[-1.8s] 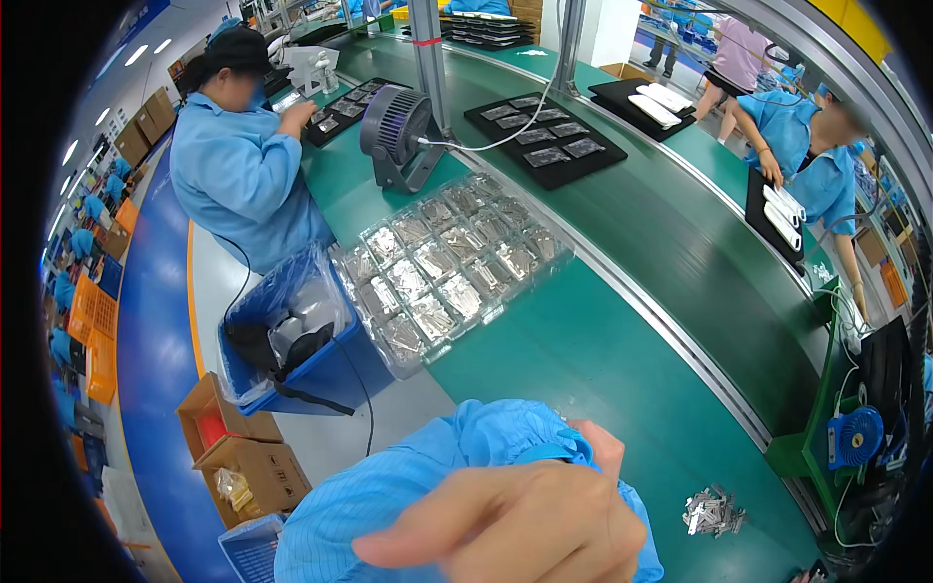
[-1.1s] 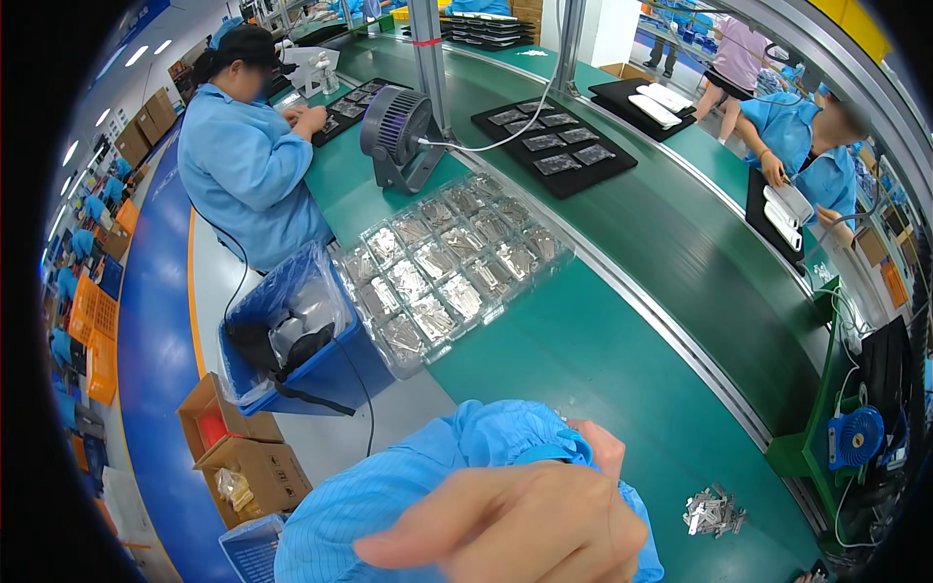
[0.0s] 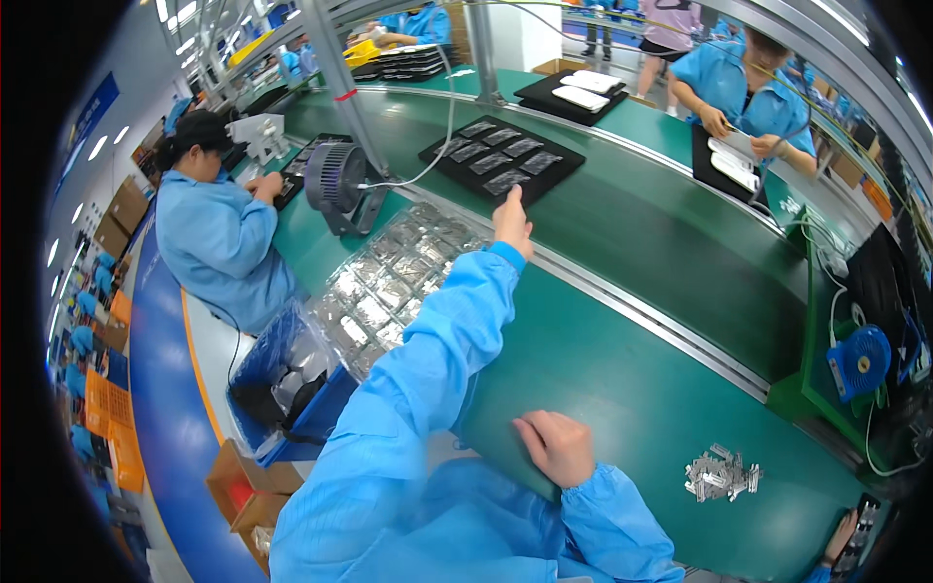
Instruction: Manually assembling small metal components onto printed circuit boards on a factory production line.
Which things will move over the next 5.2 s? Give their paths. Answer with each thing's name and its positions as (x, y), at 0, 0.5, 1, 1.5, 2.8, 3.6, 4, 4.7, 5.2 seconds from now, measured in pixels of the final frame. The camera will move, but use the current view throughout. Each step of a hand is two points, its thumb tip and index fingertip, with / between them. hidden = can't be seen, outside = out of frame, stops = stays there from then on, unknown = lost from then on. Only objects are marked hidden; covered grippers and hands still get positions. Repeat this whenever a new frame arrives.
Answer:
black foam tray: (501, 160) (514, 161) (535, 172) (602, 289) (526, 403) (565, 407) stops
black circuit board: (504, 182) (521, 179) (540, 193) (559, 317) (452, 338) (536, 330) (546, 333) (533, 327) (533, 335)
black circuit board: (488, 162) (504, 162) (523, 175) (576, 283) (518, 367) (572, 371) stops
black circuit board: (468, 150) (481, 153) (500, 162) (580, 252) (582, 373) (621, 391) stops
black circuit board: (452, 144) (465, 146) (483, 154) (578, 230) (627, 371) (659, 398) stops
black circuit board: (541, 162) (554, 162) (577, 178) (624, 328) (433, 419) (493, 394) stops
black circuit board: (522, 147) (535, 147) (559, 161) (634, 294) (502, 440) (535, 422) stops
black circuit board: (501, 136) (513, 137) (536, 148) (634, 261) (568, 442) (582, 450) stops
black circuit board: (477, 128) (486, 129) (509, 138) (625, 229) (630, 432) (630, 469) stops
small metal bracket: hidden hidden hidden hidden (756, 450) (713, 398) (618, 341) (545, 352) (541, 352)
left hand: (516, 181)/(512, 195) (515, 181)/(516, 193) (553, 216)/(514, 205) (525, 350)/(511, 310) (408, 342)/(428, 311) (527, 333)/(531, 294) (542, 326)/(538, 311) (520, 361)/(518, 359) (519, 358)/(519, 352)
right hand: (515, 427)/(525, 429) (525, 425)/(534, 427) (518, 428)/(529, 430) (543, 415)/(552, 418) (757, 455)/(761, 450) (711, 403)/(713, 395) (620, 353)/(618, 343) (554, 363)/(550, 353) (552, 363)/(548, 350)

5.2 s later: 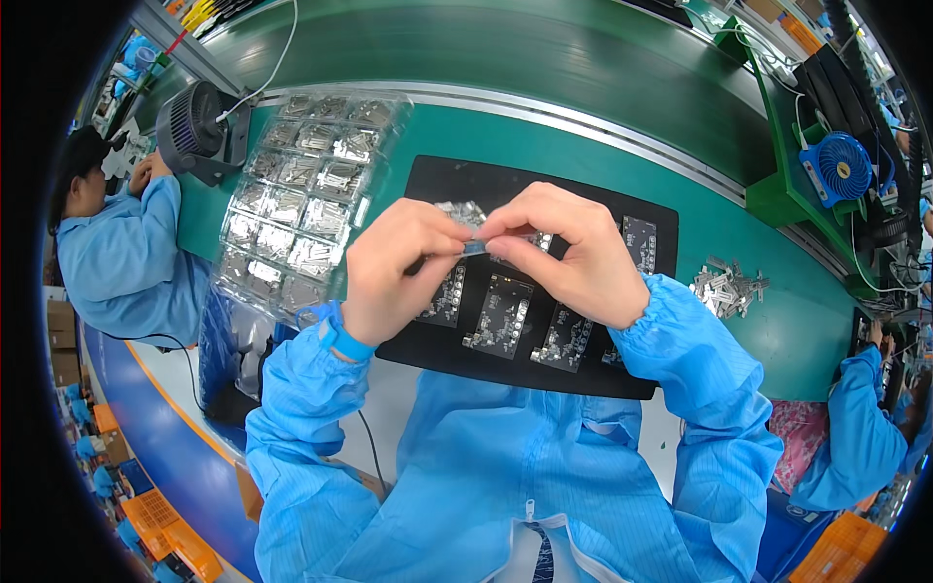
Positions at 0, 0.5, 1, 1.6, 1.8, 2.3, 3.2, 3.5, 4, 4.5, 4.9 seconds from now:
black circuit board: (458, 226) (441, 205) (436, 206) (459, 190) stops
small metal bracket: (478, 246) (450, 169) (439, 172) hidden hidden hidden (464, 165) stops
tangled metal brackets: hidden hidden hidden hidden (759, 280) (753, 279) (750, 257) (762, 248) (748, 243) (740, 239) (740, 225)
left hand: (455, 248)/(451, 243) (443, 184)/(435, 162) (432, 180)/(426, 157) (521, 239)/(533, 183) (522, 239)/(533, 192) (517, 228)/(523, 198) (511, 231)/(520, 212) (515, 232)/(521, 218) (518, 233)/(525, 220) stops
right hand: (499, 245)/(488, 228) (468, 170)/(460, 164) (466, 174)/(453, 167) (752, 254)/(751, 246) (765, 279)/(766, 272) (760, 274)/(764, 274) (752, 253)/(757, 254) (762, 244)/(762, 244) (758, 238)/(758, 236) (746, 233)/(749, 232) (734, 231)/(736, 215)

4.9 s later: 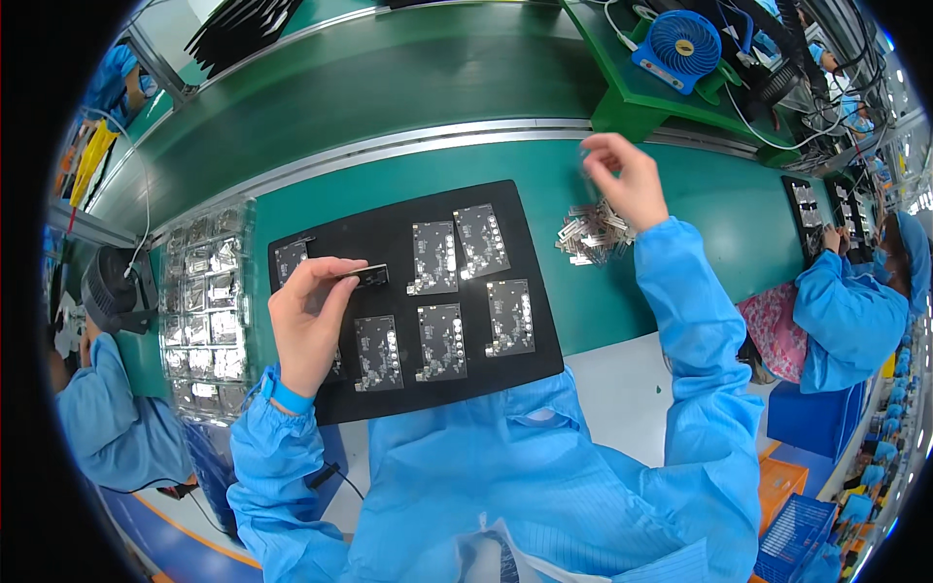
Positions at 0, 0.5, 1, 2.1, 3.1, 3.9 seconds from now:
black circuit board: (363, 277) (363, 276) (370, 307) (371, 356) (392, 359) (379, 356)
tangled metal brackets: (589, 163) (564, 172) (539, 159) (394, 265) (404, 279) (473, 208)
left hand: (349, 280)/(351, 267) (347, 280)/(347, 263) (360, 287)/(359, 264) (383, 287)/(392, 295) (402, 301)/(408, 299) (385, 296)/(400, 297)
right hand: (586, 173)/(581, 156) (574, 156)/(576, 155) (542, 163)/(546, 153) (406, 248)/(408, 236) (416, 264)/(415, 250) (485, 203)/(489, 192)

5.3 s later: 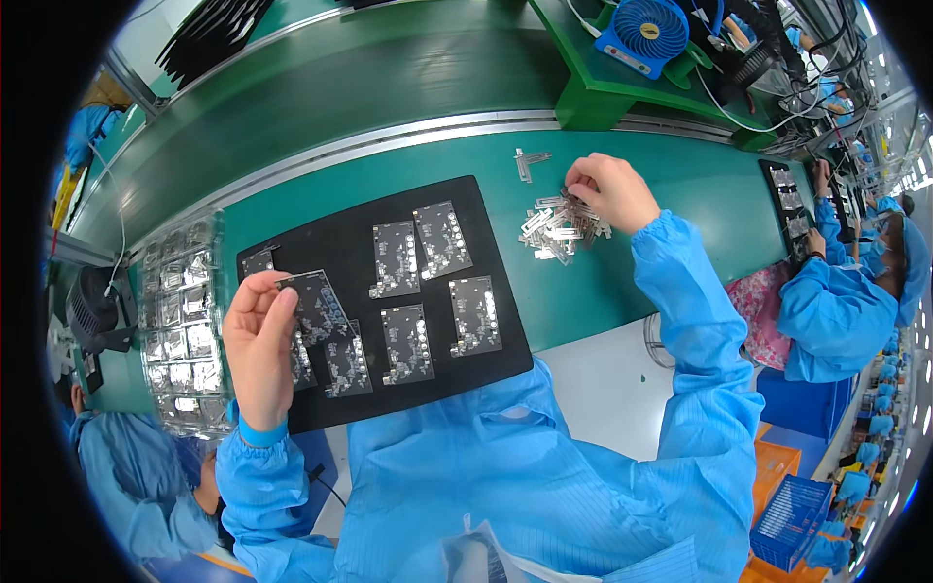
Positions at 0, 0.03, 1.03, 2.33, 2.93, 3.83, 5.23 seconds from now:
black circuit board: (316, 308) (317, 310) (335, 320) (333, 314) (309, 269) (300, 255) (300, 255)
small metal bracket: (570, 195) (568, 195) (363, 325) (347, 309) (303, 234) hidden (301, 232)
left hand: (291, 290)/(287, 271) (290, 296)/(285, 276) (368, 350)/(360, 347) (336, 325)/(326, 320) (300, 248)/(292, 238) (385, 271)/(374, 219) (362, 277)/(353, 271)
right hand: (579, 186)/(576, 178) (577, 190)/(576, 183) (399, 323)/(388, 306) (375, 316)/(346, 296) (316, 225)/(313, 225) (605, 193)/(614, 184) (558, 200)/(551, 189)

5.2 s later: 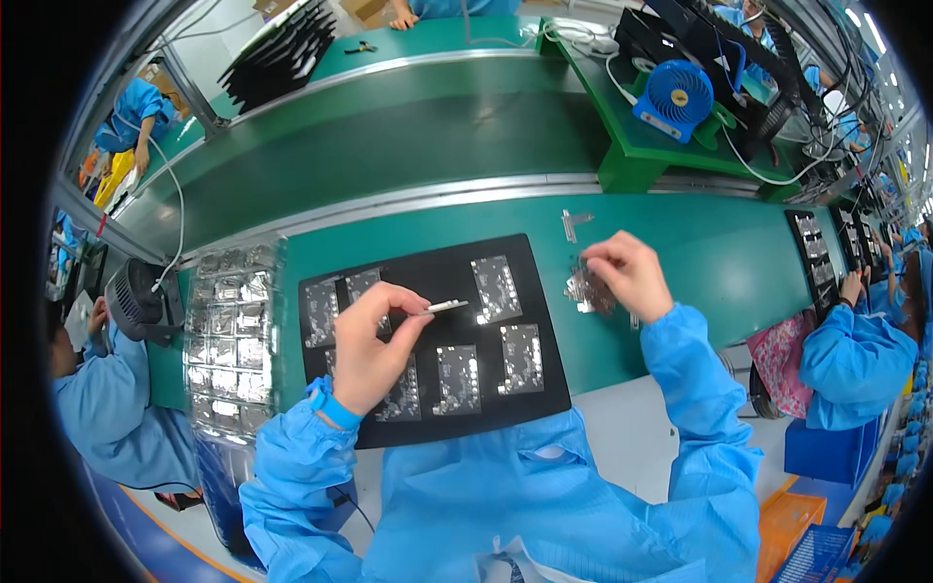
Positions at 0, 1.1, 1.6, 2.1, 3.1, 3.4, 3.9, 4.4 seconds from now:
black circuit board: (439, 308) (437, 310) (442, 311) (440, 309) (424, 317) (422, 317) (438, 306) (421, 302)
small metal bracket: hidden hidden (634, 280) (634, 283) (439, 343) (437, 343) (436, 304) (417, 268)
left hand: (423, 318)/(417, 312) (418, 315)/(412, 310) (420, 319)/(415, 314) (419, 317)/(412, 314) (428, 350)/(428, 352) (429, 352)/(426, 349) (419, 320)/(412, 314) (406, 279)/(401, 265)
right hand: (597, 260)/(592, 250) (624, 236)/(618, 223) (641, 279)/(639, 277) (646, 295)/(640, 289) (463, 339)/(457, 330) (462, 339)/(456, 332) (455, 315)/(442, 298) (425, 264)/(420, 262)

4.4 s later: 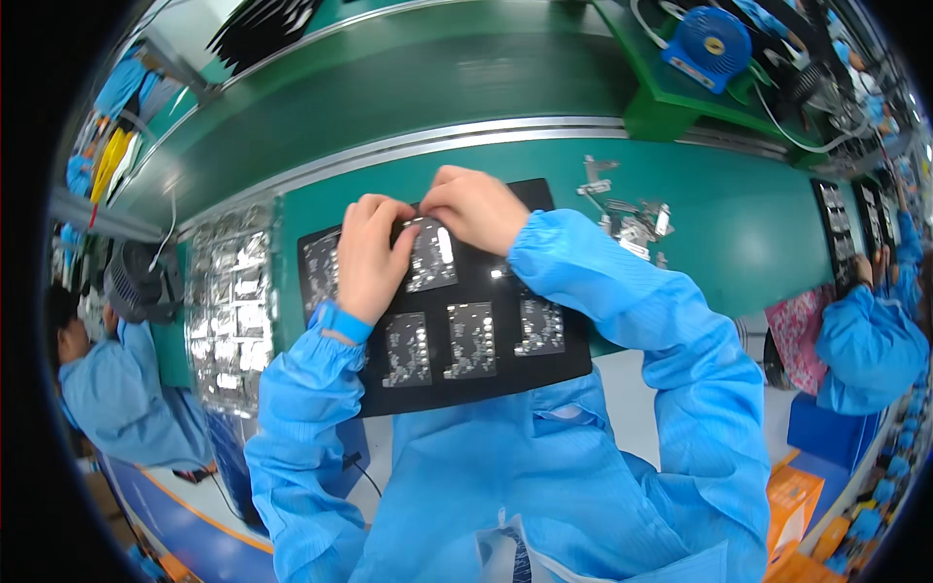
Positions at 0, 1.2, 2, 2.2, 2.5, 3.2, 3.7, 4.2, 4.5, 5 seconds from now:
black circuit board: hidden (514, 252) (509, 263) (503, 264) (503, 264) (484, 246) stops
small metal bracket: hidden (657, 260) (533, 293) (519, 298) (518, 294) (484, 211) stops
left hand: (412, 229)/(406, 214) (490, 249)/(485, 235) (494, 302)/(498, 301) (489, 305)/(496, 304) (489, 303)/(496, 302) (473, 229)/(462, 218) (454, 239)/(449, 225) (332, 345)/(331, 330) (333, 357)/(321, 327) (349, 352)/(323, 318)
right hand: (433, 211)/(427, 210) (656, 265)/(664, 262) (564, 286)/(556, 273) (541, 294)/(530, 284) (536, 291)/(527, 282) (506, 212)/(496, 204) (571, 193)/(563, 187) (654, 209)/(649, 199) (658, 201)/(660, 199) (663, 208)/(652, 195)

